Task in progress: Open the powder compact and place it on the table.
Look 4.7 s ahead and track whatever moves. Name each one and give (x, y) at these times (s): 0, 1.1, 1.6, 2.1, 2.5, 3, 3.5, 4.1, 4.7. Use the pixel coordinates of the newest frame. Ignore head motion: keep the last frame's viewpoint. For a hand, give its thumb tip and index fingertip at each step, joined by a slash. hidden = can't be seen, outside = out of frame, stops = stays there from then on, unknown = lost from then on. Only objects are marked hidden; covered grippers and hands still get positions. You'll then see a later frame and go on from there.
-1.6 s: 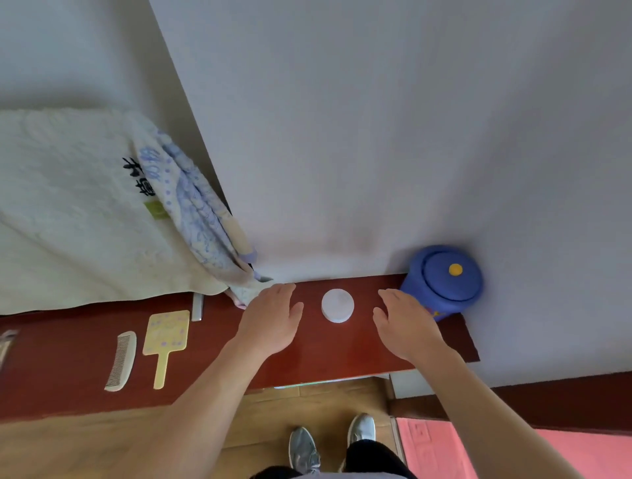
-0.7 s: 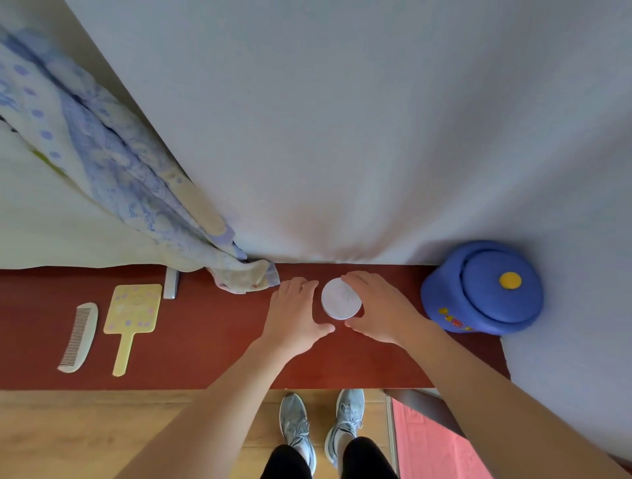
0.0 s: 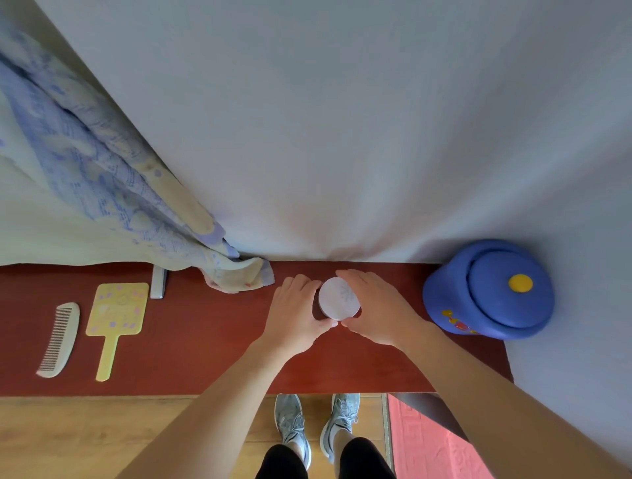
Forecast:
round white powder compact: (339, 298) (338, 308) (334, 315) (334, 315) (334, 314) (334, 314) (334, 315) (336, 322) (336, 322)
left hand: (335, 323)/(319, 289) (333, 329)/(319, 296) (329, 335)/(315, 302) (327, 336)/(316, 303) (327, 334)/(317, 302) (327, 333)/(317, 301) (324, 335)/(314, 295) (307, 318)/(286, 273) (289, 304)/(264, 251)
right hand: (342, 315)/(338, 266) (336, 326)/(341, 288) (328, 318)/(342, 298) (332, 289)/(341, 300) (335, 275)/(344, 293) (336, 270)/(351, 289) (344, 278)/(354, 273) (348, 290)/(371, 259) (366, 310)/(396, 263)

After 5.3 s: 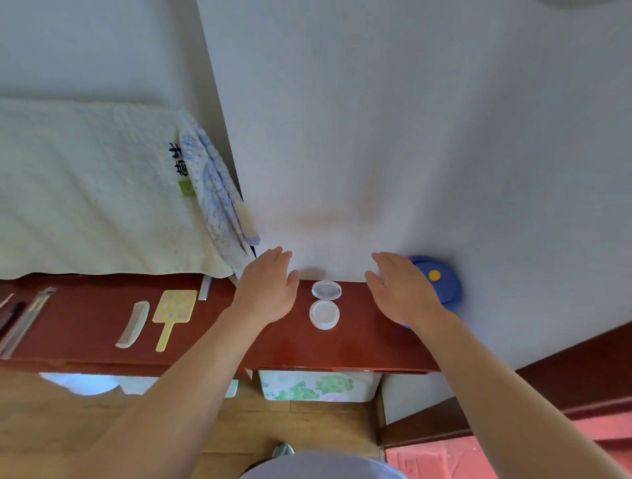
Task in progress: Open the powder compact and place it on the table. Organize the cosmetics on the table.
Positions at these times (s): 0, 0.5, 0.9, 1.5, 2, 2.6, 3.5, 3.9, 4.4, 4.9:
left hand: (294, 269)/(286, 253) (297, 294)/(288, 280) (254, 313)/(249, 303) (66, 405)/(67, 374) outside outside outside outside outside outside
right hand: (371, 271)/(376, 252) (399, 282)/(400, 258) (367, 292)/(369, 269) (197, 349)/(207, 325) (25, 406)/(34, 372) outside outside outside outside outside/(9, 274)

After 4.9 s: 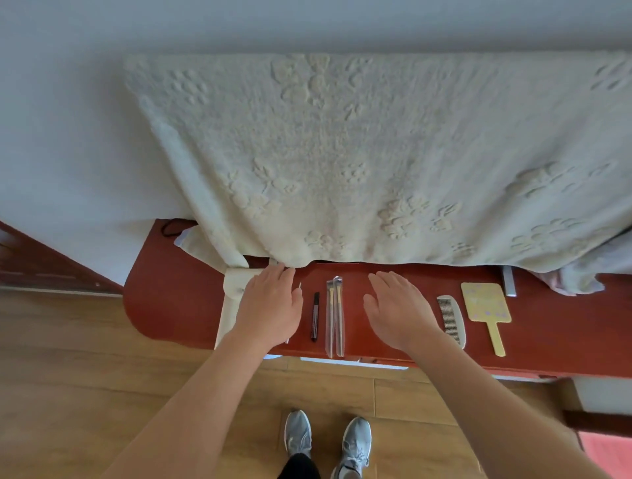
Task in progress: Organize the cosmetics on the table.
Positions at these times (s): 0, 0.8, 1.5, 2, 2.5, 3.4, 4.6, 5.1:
angled makeup brush in clear sleeve: (330, 318) (330, 318) (330, 314) (335, 312) (349, 310) (353, 309) (349, 293) (349, 293)
rounded makeup brush in clear sleeve: (340, 317) (340, 317) (338, 311) (349, 309) (364, 307) (369, 303) (351, 284) (351, 284)
thin pale cosmetic pencil: (293, 316) (293, 316) (293, 316) (293, 316) (293, 316) (293, 316) (293, 316) (295, 303)
left hand: (297, 284)/(293, 269) (329, 301)/(325, 288) (332, 309)/(331, 302) (336, 308)/(336, 302) (350, 307)/(350, 297) (354, 305)/(353, 298) (320, 300)/(313, 286) (294, 303)/(291, 292)
right hand: (369, 291)/(371, 274) (343, 308)/(349, 298) (340, 315)/(344, 309) (354, 316)/(353, 309) (368, 315)/(368, 307) (372, 315)/(372, 308) (346, 306)/(348, 298) (315, 310)/(320, 301)

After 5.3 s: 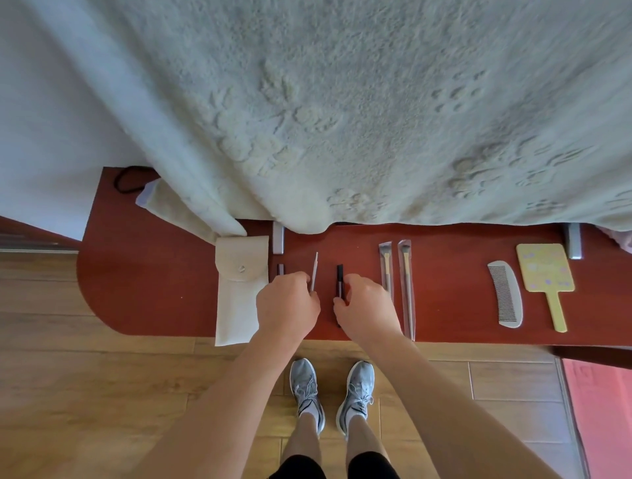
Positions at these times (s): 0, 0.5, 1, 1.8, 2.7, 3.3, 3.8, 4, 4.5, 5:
black cosmetic pen: (340, 286) (345, 284) (363, 284) (371, 283) (372, 283) (373, 284) (374, 290) (370, 278) stops
thin pale cosmetic pencil: (314, 281) (323, 278) (342, 285) (363, 287) (361, 290) (360, 290) (361, 291) (354, 277) stops
left hand: (313, 285)/(311, 277) (322, 282)/(321, 275) (340, 283)/(337, 270) (358, 285)/(355, 271) (358, 286)/(356, 272) (358, 286)/(354, 271) (363, 287)/(355, 270) (361, 286)/(350, 269) (315, 293)/(304, 275) (282, 308)/(275, 282)
right hand: (339, 293)/(343, 283) (348, 292)/(349, 281) (367, 293)/(366, 288) (376, 290)/(372, 283) (377, 289)/(373, 278) (377, 290)/(374, 283) (381, 290)/(378, 280) (382, 290)/(379, 277) (358, 288)/(356, 270) (296, 281)/(297, 253)

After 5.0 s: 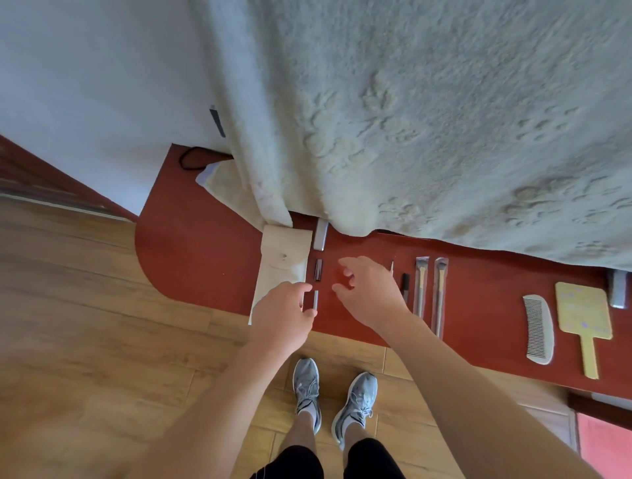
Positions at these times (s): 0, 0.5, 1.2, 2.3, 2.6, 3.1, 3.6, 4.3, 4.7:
small dark cap: (318, 270) (318, 270) (320, 268) (361, 276) (372, 278) (376, 279) stops
small white cap: (316, 299) (315, 300) (316, 300) (355, 311) (366, 314) (374, 316) stops
left hand: (317, 300)/(313, 275) (320, 302)/(320, 278) (320, 303)/(323, 277) (359, 311)/(360, 291) (371, 315)/(372, 293) (379, 318)/(379, 294) (378, 317)/(377, 294) (377, 317)/(377, 292) (377, 317)/(374, 290)
right hand: (335, 278)/(338, 252) (318, 275)/(321, 247) (318, 271)/(318, 249) (358, 283)/(360, 260) (369, 285)/(370, 261) (374, 286)/(376, 263) stops

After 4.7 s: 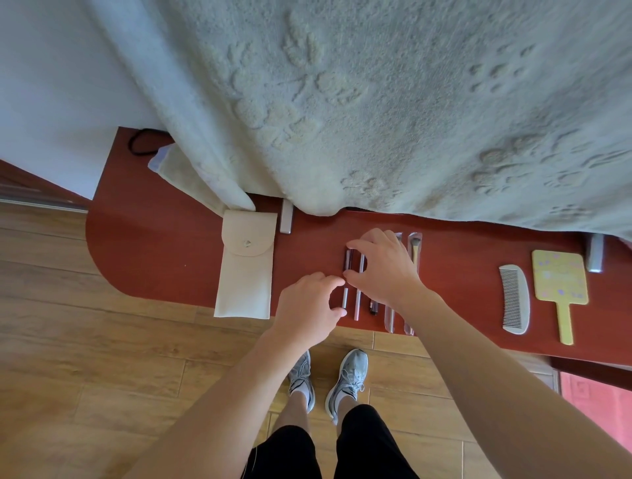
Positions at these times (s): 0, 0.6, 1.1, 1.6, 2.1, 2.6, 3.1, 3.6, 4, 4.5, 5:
cream snap-button pouch: (246, 264) (246, 264) (249, 255) (248, 257) (263, 266) (288, 268) (315, 266) (316, 265) stops
left hand: (349, 299)/(345, 271) (296, 263)/(289, 245) (274, 273)/(255, 245) (264, 275)/(255, 246) (283, 281)/(269, 253) (305, 280)/(289, 251) (328, 278)/(317, 248) (332, 278)/(317, 252) (323, 289)/(302, 254) (326, 281)/(304, 249) (327, 281)/(304, 250)
right hand: (346, 268)/(348, 241) (359, 274)/(364, 240) (391, 296)/(400, 253) (409, 307)/(414, 259) (430, 326)/(432, 274) stops

